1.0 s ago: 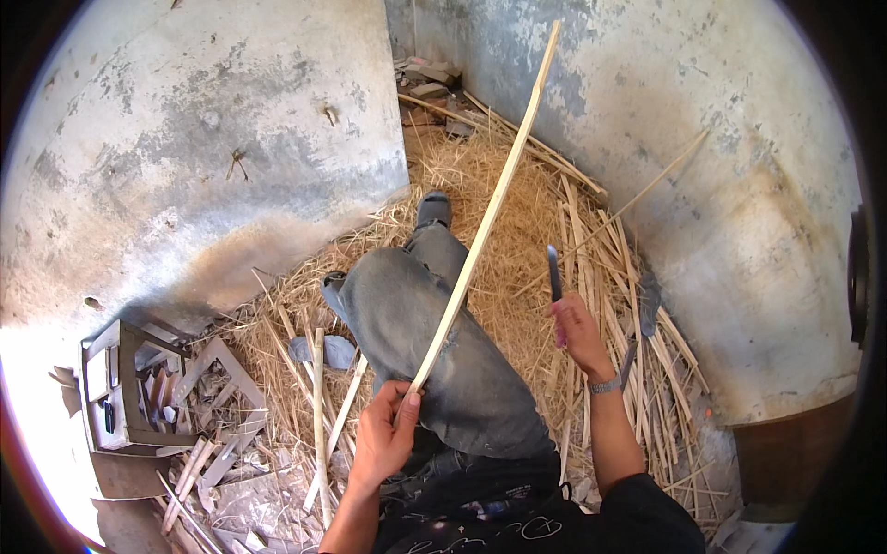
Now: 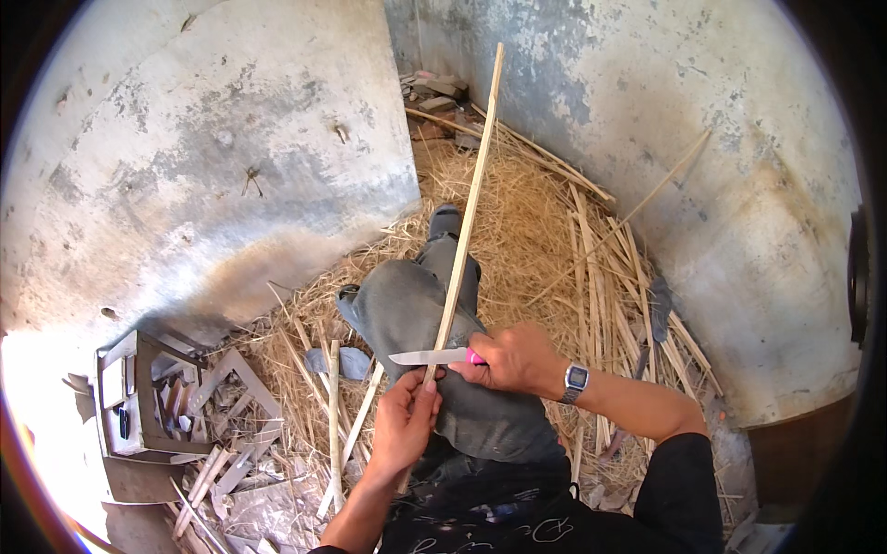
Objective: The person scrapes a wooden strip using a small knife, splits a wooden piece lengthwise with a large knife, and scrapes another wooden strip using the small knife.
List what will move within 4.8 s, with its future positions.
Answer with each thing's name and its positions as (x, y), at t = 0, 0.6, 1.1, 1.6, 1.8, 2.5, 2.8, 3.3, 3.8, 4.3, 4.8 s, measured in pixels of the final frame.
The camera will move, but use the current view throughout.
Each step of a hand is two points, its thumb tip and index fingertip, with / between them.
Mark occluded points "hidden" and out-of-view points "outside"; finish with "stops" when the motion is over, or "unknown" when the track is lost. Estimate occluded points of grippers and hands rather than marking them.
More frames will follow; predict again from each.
small pink-handled knife: (443, 356) (470, 268) (459, 287) (463, 278) (450, 332) (436, 333) (447, 292) (440, 330) (475, 236) (487, 225) (535, 142)
left hand: (434, 385)/(441, 377) (424, 396)/(436, 390) (415, 415)/(431, 409) (404, 414)/(430, 410) (402, 418)/(428, 412) (393, 440)/(418, 430) (401, 446)/(411, 429) (408, 444)/(409, 424) (407, 446)/(410, 425) (404, 447)/(404, 429) (391, 462)/(394, 444)
right hand: (457, 364)/(489, 355) (476, 303)/(507, 303) (473, 298)/(499, 297) (464, 347)/(493, 342) (468, 358)/(498, 347) (461, 314)/(499, 312) (468, 293)/(504, 298) (461, 324)/(497, 312) (485, 264)/(502, 257) (493, 237)/(521, 243) (540, 157)/(552, 169)

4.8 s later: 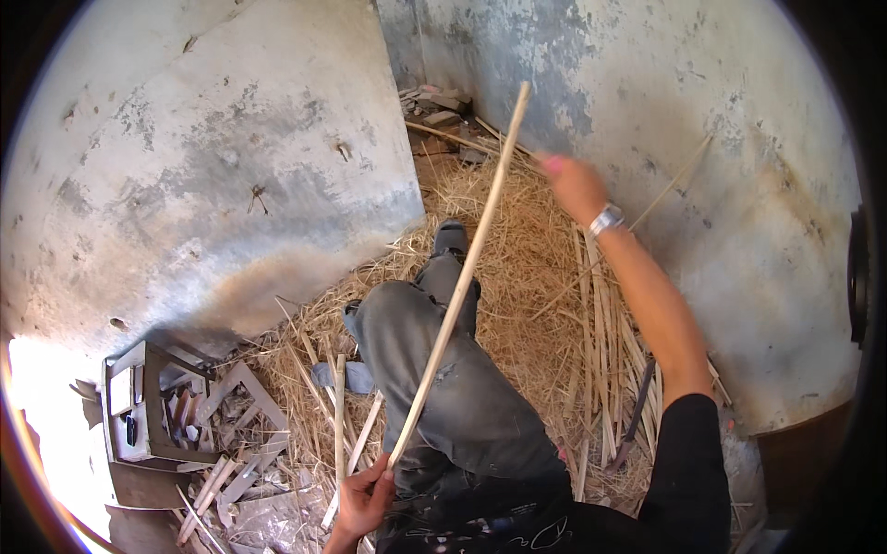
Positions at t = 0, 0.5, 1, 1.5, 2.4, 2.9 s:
long pale wooden strip: (470, 263) (479, 253) (473, 255) (471, 258) (484, 252) (471, 258)
small pink-handled knife: (536, 158) (528, 170) (460, 264) (509, 206) (515, 156) (467, 209)
left hand: (392, 473)/(396, 456) (399, 454)/(421, 442) (402, 454)/(421, 441) (405, 458)/(415, 439) stops
right hand: (542, 172)/(554, 184) (547, 175)/(547, 195) (480, 256)/(488, 271) (516, 221)/(530, 248) (522, 177)/(542, 209) (492, 208)/(507, 241)

